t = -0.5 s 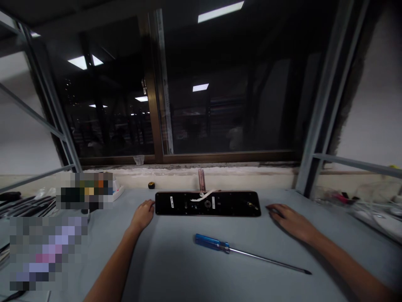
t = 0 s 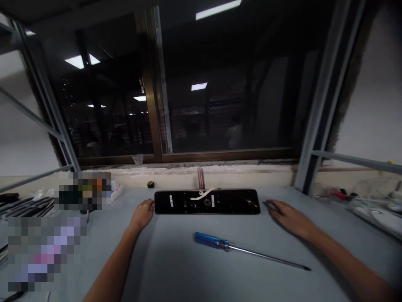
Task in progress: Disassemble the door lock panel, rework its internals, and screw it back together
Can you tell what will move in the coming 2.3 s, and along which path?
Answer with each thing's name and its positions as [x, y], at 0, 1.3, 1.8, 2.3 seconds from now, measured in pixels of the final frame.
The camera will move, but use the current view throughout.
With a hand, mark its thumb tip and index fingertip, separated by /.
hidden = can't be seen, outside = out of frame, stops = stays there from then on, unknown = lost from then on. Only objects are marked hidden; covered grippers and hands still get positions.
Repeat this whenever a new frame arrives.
right hand: [270, 211]/[264, 204] [270, 210]/[265, 207] [270, 208]/[264, 208] [281, 200]/[276, 201]

